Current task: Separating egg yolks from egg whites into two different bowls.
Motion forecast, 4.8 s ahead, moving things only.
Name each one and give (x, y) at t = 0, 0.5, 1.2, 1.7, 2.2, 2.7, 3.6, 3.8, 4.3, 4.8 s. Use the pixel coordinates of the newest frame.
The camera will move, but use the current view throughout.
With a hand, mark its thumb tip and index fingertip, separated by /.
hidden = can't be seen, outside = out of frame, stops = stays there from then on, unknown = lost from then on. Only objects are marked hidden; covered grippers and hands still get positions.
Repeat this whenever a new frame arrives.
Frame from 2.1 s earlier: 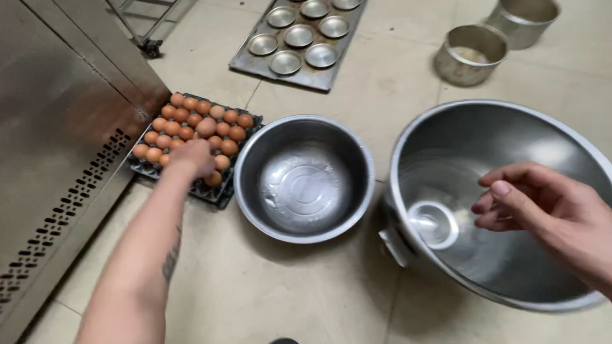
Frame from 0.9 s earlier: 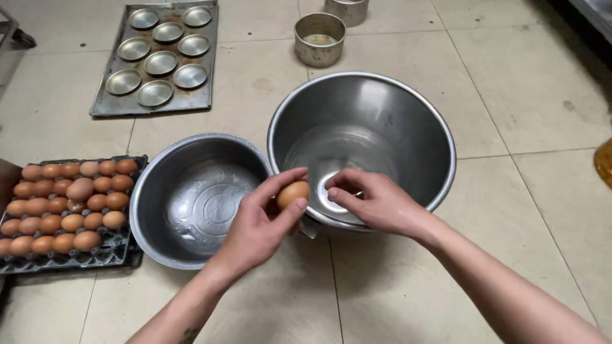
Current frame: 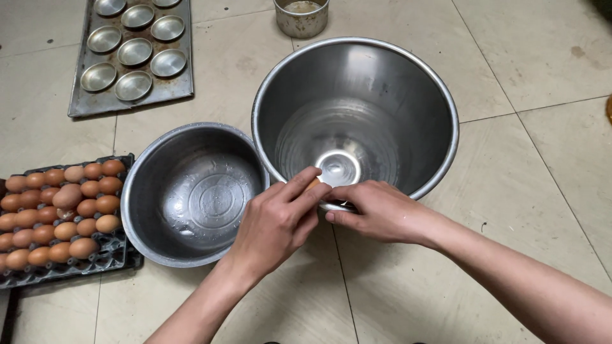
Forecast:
brown egg: (313, 184) (310, 184) (309, 183) (306, 175) (300, 173) (344, 145) (343, 149) (342, 149) (345, 142) (345, 131)
left hand: (318, 213)/(328, 184) (315, 212)/(323, 185) (314, 208)/(322, 182) (312, 203)/(321, 176) (310, 176)/(310, 146) (342, 141)/(348, 127) (344, 159)/(342, 137) (343, 160)/(343, 136) (341, 150)/(335, 130) (321, 132)/(331, 122)
right hand: (328, 217)/(319, 198) (328, 216)/(321, 200) (328, 216)/(321, 198) (327, 216)/(321, 198) (334, 172)/(328, 146) (346, 161)/(340, 128) (347, 158)/(342, 134) (346, 157)/(345, 135) (350, 147)/(350, 126) (367, 139)/(366, 109)

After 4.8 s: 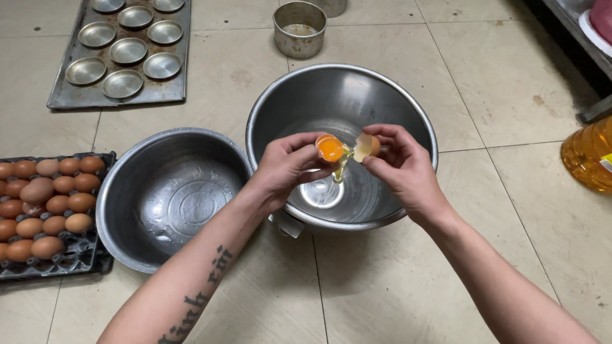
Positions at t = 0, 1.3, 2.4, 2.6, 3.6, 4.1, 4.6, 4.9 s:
brown egg: (344, 148) (345, 152) (348, 159) (350, 156) (333, 150) (322, 142) stops
left hand: (322, 147)/(331, 139) (332, 164)/(340, 134) (322, 160)/(340, 129) (316, 158)/(319, 127) (329, 163)/(334, 133) (322, 153)/(322, 123) stops
right hand: (365, 157)/(366, 130) (350, 169)/(356, 139) (345, 172)/(352, 147) (350, 171)/(355, 142) (364, 160)/(371, 118) (340, 191)/(334, 144) (335, 200)/(329, 144) (337, 190)/(347, 133)

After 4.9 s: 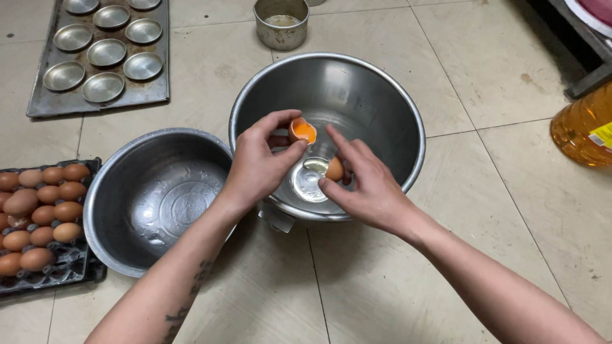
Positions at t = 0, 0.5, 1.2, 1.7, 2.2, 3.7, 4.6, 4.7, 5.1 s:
brown egg: (303, 132) (261, 121) (335, 138) (271, 143) (242, 149) (329, 131) (338, 124) (336, 125) (323, 127)
left hand: (305, 144)/(299, 115) (264, 133)/(257, 104) (172, 180)/(159, 159) (252, 153)/(241, 118) (242, 164)/(229, 130) (295, 156)/(293, 153) (319, 176)/(314, 169) (319, 177)/(312, 171) (314, 148)/(313, 134)
right hand: (321, 183)/(329, 124) (330, 162)/(335, 125) (334, 149)/(331, 123) (303, 165)/(293, 129) (258, 162)/(247, 132) (340, 141)/(331, 113) (350, 132)/(329, 109) (347, 134)/(325, 112) (347, 136)/(330, 113)

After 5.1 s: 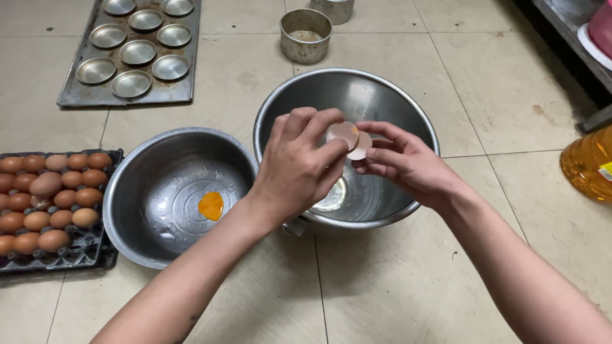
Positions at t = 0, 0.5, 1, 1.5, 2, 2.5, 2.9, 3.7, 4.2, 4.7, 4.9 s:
brown egg: (349, 140) (314, 155) (44, 225) (58, 230) (71, 235) (83, 239) stops
light brown egg: (84, 218) (84, 218) (84, 218) (84, 218) (149, 199) (238, 172) (300, 199) (315, 192) stops
left hand: (342, 159)/(343, 146) (315, 180)/(318, 164) (57, 230)/(50, 229) (83, 230)/(75, 228) (89, 213)/(65, 198) (234, 177)/(241, 152) (308, 209)/(313, 172) (318, 218)/(330, 193) stops
right hand: (371, 151)/(355, 128) (342, 161)/(317, 138) (290, 165)/(279, 150) (314, 158)/(299, 150) (339, 159)/(324, 153) (343, 161)/(333, 155) (321, 215)/(311, 197) (325, 220)/(315, 209) stops

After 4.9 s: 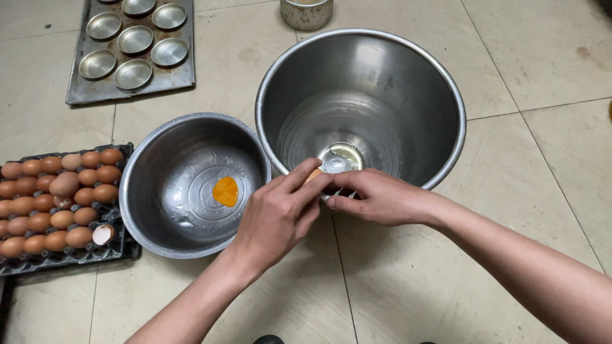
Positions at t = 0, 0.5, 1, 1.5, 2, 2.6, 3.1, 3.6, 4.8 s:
light brown egg: (314, 176) (307, 166) (338, 142) (343, 112) (341, 104) (341, 108) (342, 106) (343, 107) (344, 87)
left hand: (319, 200)/(329, 173) (313, 194)/(323, 166) (329, 130)/(333, 112) (341, 119)/(342, 98) (346, 112)/(341, 93) (344, 115)/(337, 99) (344, 114)/(340, 95) (343, 113)/(337, 94) (329, 89)/(331, 74)
right hand: (328, 204)/(319, 191) (328, 202)/(317, 186) (343, 151)/(331, 122) (344, 126)/(341, 99) (347, 114)/(342, 95) (344, 117)/(344, 99) (347, 114)/(348, 97) (349, 113)/(349, 97) (359, 101)/(354, 74)

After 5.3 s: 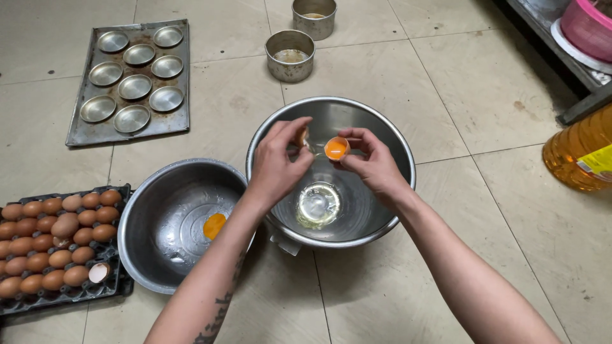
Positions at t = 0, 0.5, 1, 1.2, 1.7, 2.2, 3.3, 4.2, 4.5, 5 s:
light brown egg: (336, 148) (330, 148) (320, 148) (319, 147) (336, 149) (327, 148) (305, 141) (250, 133) (178, 168) (322, 163)
left hand: (307, 149)/(309, 119) (316, 161)/(322, 134) (317, 160)/(318, 134) (316, 157)/(318, 131) (299, 154)/(301, 126) (315, 158)/(319, 133) (304, 150)/(303, 125) (248, 144)/(246, 118) (179, 168)/(176, 150) (190, 185)/(182, 166)
right hand: (342, 156)/(340, 134) (337, 156)/(333, 131) (344, 155)/(341, 130) (341, 160)/(340, 138) (338, 160)/(338, 136) (334, 157)/(330, 131) (333, 175)/(322, 134) (332, 170)/(327, 146) (324, 174)/(319, 149) (330, 168)/(318, 149)

